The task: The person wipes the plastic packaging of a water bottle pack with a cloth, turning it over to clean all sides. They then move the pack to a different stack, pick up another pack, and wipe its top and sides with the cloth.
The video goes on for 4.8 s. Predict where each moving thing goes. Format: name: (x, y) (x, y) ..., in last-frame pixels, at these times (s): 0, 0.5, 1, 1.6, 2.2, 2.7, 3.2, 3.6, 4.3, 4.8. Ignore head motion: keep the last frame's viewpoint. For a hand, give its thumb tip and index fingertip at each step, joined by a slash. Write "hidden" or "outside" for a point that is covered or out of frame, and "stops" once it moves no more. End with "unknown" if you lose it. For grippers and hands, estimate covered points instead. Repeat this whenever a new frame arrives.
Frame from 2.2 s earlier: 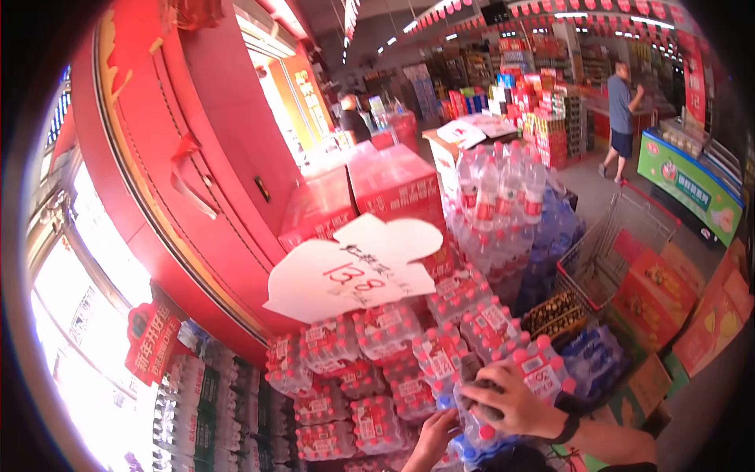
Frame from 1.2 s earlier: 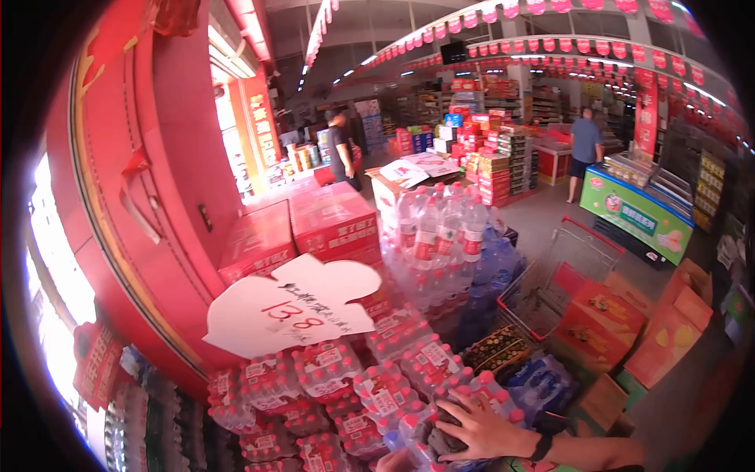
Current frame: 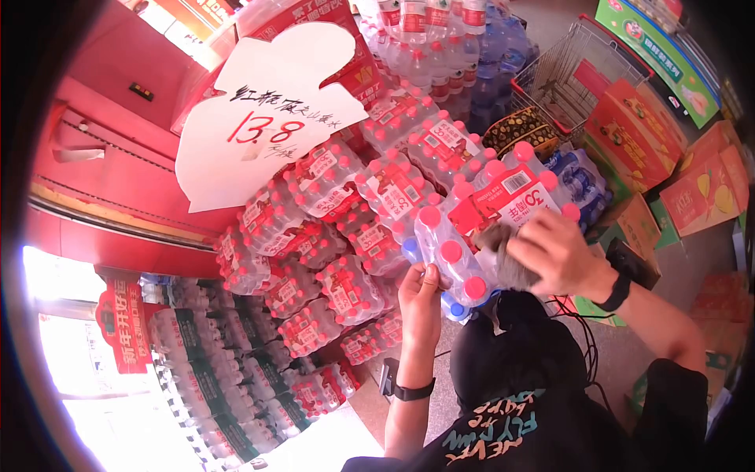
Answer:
gray cleaning cloth: (510, 255) (543, 207) (538, 190) (480, 193) (488, 292) (504, 323) (501, 297) (516, 295) (560, 209) (406, 278)
red-capped water bottle pack: (495, 224) (488, 224) (488, 235) (487, 223) (492, 217) (498, 224) (503, 221) (514, 216) (526, 193) (473, 228)
left hand: (430, 266)/(439, 267) (433, 267)/(441, 270) (434, 269)/(440, 269) (433, 265)/(440, 266) (433, 261)/(438, 266) (430, 262)/(439, 262) (426, 264)/(437, 255) (437, 263)/(445, 259) (431, 291)/(378, 269) (435, 280)/(408, 256)
right hand: (525, 268)/(518, 250) (543, 195)/(541, 163) (542, 227)/(526, 178) (488, 203)/(469, 176) (497, 295)/(485, 284) (506, 321)/(506, 316) (494, 318)/(494, 311) (524, 289)/(526, 279) (557, 228)/(551, 178) (477, 248)/(456, 192)

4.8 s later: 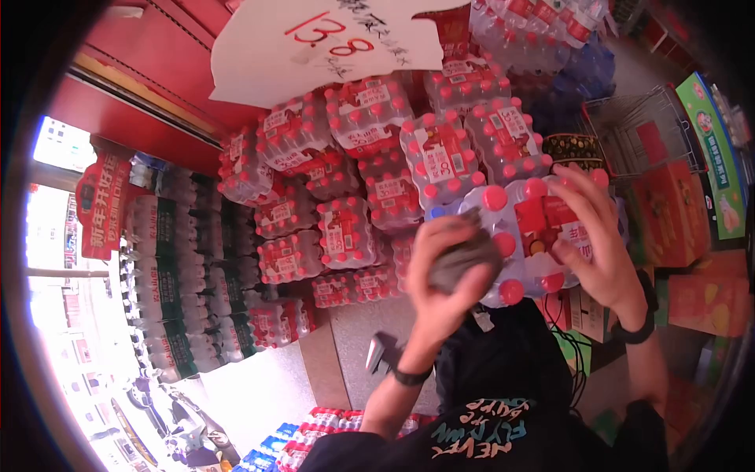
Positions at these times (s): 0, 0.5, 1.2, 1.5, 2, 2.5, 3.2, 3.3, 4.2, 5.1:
gray cleaning cloth: (464, 260) (466, 234) (450, 233) (532, 206) (639, 224) (527, 205) (560, 236) (583, 282) (604, 238) (594, 288)
red-capped water bottle pack: (540, 234) (538, 238) (541, 237) (556, 226) (556, 226) (531, 224) (529, 227) (529, 230) (518, 225) (527, 218)
left hand: (497, 276)/(473, 236) (492, 238)/(479, 218) (455, 222)/(451, 216) (471, 175)/(515, 139) (597, 247)/(591, 212) (471, 243)/(473, 235) (466, 234)/(475, 243) (470, 232)/(477, 245) (472, 234)/(481, 233) (481, 237)/(486, 232)
right hand: (545, 258)/(547, 191) (527, 259)/(530, 204) (530, 257)/(534, 203) (527, 322)/(561, 228) (610, 255)/(650, 209) (520, 249)/(521, 206) (554, 240)/(563, 233) (575, 278)/(582, 272) (597, 248)/(610, 234) (580, 286)/(586, 294)

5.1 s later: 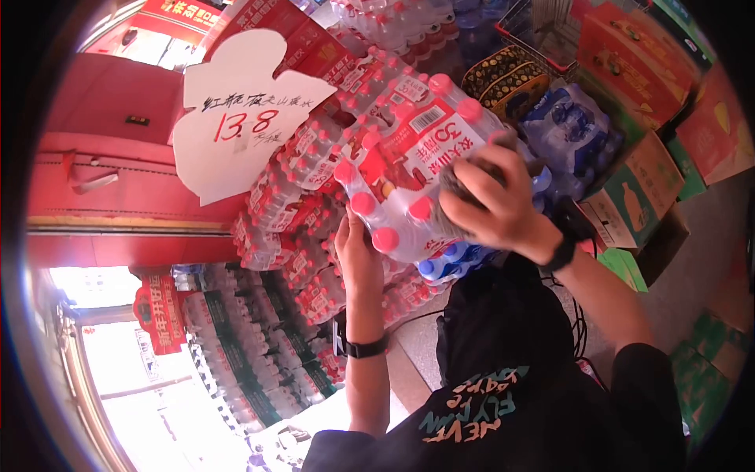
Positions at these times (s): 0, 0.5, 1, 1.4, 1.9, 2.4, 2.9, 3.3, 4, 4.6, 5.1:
gray cleaning cloth: (468, 191) (467, 226) (438, 235) (489, 211) (546, 180) (537, 108) (489, 103) (475, 84) (452, 75) (517, 167) (478, 128)
red-capped water bottle pack: (422, 165) (425, 164) (428, 164) (428, 173) (427, 174) (434, 166) (428, 173) (427, 167) (433, 194) (408, 169) (401, 165)
left hand: (351, 208)/(369, 201) (347, 211)/(364, 200) (343, 213)/(371, 215) (349, 215)/(366, 203) (368, 219)/(358, 202) (407, 228)/(362, 202) (397, 210)/(356, 195) (392, 208)/(356, 196) (365, 246)/(351, 237) (335, 118)/(367, 112) (367, 202)/(362, 190)
right hand: (451, 199)/(450, 203) (453, 243)/(449, 249) (431, 251)/(425, 259) (473, 227)/(467, 232) (525, 185)/(540, 165) (523, 111)/(525, 95) (484, 111)/(482, 92) (470, 98)/(463, 70) (445, 53)/(428, 69) (504, 172)/(500, 145) (467, 147)/(474, 106)

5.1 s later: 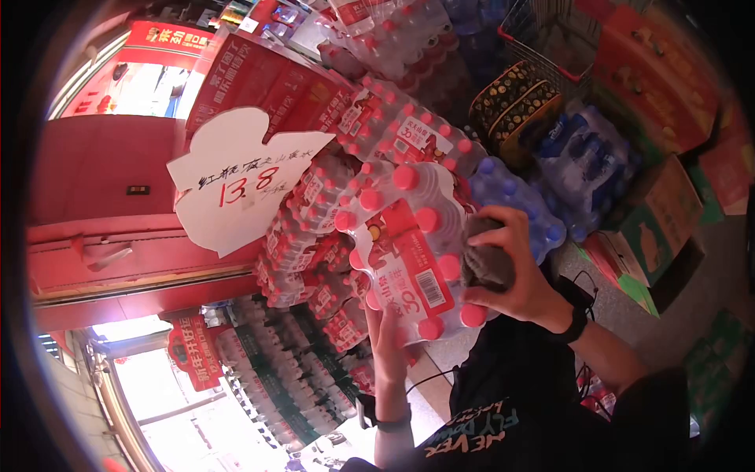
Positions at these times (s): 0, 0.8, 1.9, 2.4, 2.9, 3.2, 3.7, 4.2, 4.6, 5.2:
gray cleaning cloth: (486, 255) (510, 261) (368, 328) (397, 289) (384, 286) (379, 284) (402, 341) (477, 267) (503, 276) (510, 258)
red-capped water bottle pack: (410, 253) (419, 250) (362, 281) (367, 275) (358, 271) (360, 271) (359, 272) (408, 263) (436, 239) (426, 251)
left hand: (380, 306)/(374, 283) (392, 316)/(368, 287) (437, 345)/(371, 285) (395, 307)/(378, 284) (390, 325)/(380, 284) (392, 324)/(384, 285) (390, 324)/(385, 285) (394, 311)/(371, 280) (392, 297)/(369, 277) (383, 302)/(369, 280)
right hand: (473, 275)/(482, 231) (489, 265)/(500, 241) (385, 334)/(344, 325) (405, 300)/(373, 274) (394, 297)/(372, 284) (388, 296)/(369, 284) (411, 349)/(392, 338) (458, 287)/(459, 255) (497, 281)/(500, 252) (498, 259)/(503, 240)

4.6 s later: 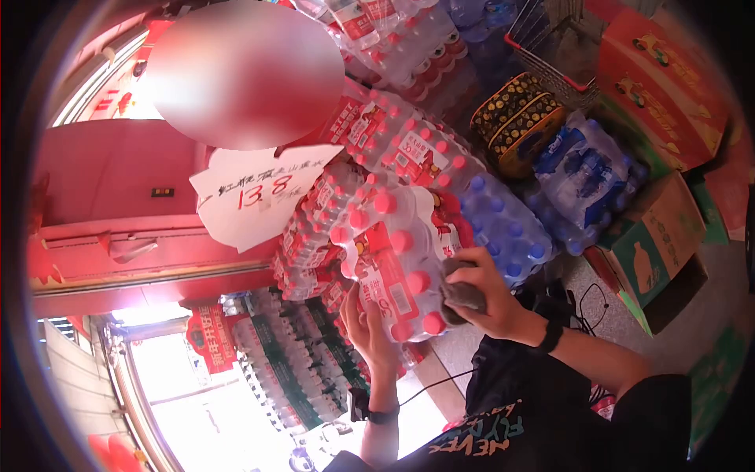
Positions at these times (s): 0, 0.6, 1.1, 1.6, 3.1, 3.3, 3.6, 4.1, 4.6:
gray cleaning cloth: (461, 294) (487, 274) (359, 238) (361, 330) (447, 260) (455, 238) (453, 235) (323, 343) (360, 319)
red-capped water bottle pack: (401, 260) (402, 266) (373, 281) (352, 284) (401, 253) (400, 256) (389, 258) (307, 285) (340, 292)
left hand: (371, 303)/(355, 284) (364, 306)/(355, 286) (362, 320)/(348, 295) (361, 326)/(359, 300) (365, 285)/(364, 269) (363, 283)/(363, 267) (365, 285)/(365, 266) (320, 388)/(315, 329) (369, 325)/(363, 314)
right hand: (457, 298)/(458, 274) (476, 274)/(482, 257) (370, 247)/(340, 235) (381, 342)/(347, 334) (435, 269)/(435, 239) (447, 251)/(449, 226) (438, 241)/(440, 217) (328, 371)/(308, 327) (369, 289)/(350, 258)

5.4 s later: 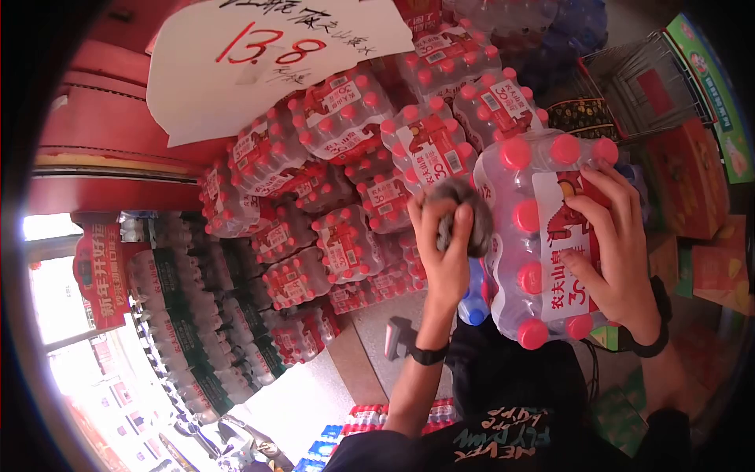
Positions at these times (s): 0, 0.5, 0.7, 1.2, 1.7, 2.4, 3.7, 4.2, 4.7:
gray cleaning cloth: (459, 218) (446, 223) (591, 218) (693, 182) (603, 237) (605, 244) (594, 270) (648, 214) (588, 213)
red-capped water bottle pack: (552, 236) (561, 233) (654, 284) (710, 265) (611, 229) (605, 228) (598, 225) (640, 216) (594, 226)
left hand: (471, 213)/(459, 210) (447, 216)/(439, 215) (582, 233)/(557, 194) (669, 232)/(661, 151) (550, 254)/(515, 225) (529, 256)/(508, 235) (538, 255)/(515, 230) (541, 255)/(513, 228) (533, 257)/(499, 231)
right hand: (567, 254)/(575, 200) (565, 259)/(576, 204) (584, 286)/(629, 177) (691, 184)/(694, 154) (598, 236)/(601, 227) (599, 242)/(602, 236) (589, 276)/(593, 263) (636, 235)/(655, 203) (585, 222)/(590, 202)

